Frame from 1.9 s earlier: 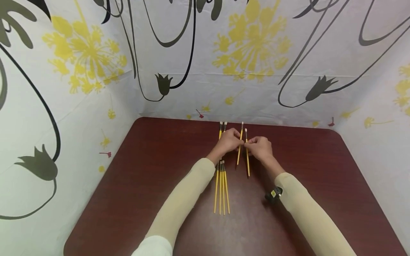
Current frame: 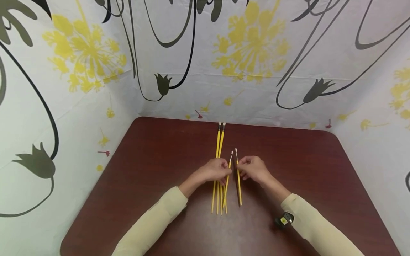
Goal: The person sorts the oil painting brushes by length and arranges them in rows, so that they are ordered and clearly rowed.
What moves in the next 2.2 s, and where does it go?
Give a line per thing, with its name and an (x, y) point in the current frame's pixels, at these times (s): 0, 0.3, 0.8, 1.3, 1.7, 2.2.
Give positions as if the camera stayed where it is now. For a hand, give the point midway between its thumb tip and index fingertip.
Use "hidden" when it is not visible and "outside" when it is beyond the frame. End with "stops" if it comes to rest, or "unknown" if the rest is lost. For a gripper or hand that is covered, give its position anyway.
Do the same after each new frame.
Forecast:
yellow paintbrush with white bristles: (227, 178) (226, 181) (225, 185) stops
yellow paintbrush with white bristles: (238, 177) (236, 181) (233, 184) stops
left hand: (233, 172) (231, 175) (230, 180) stops
right hand: (241, 167) (239, 171) (237, 174) (236, 177) stops

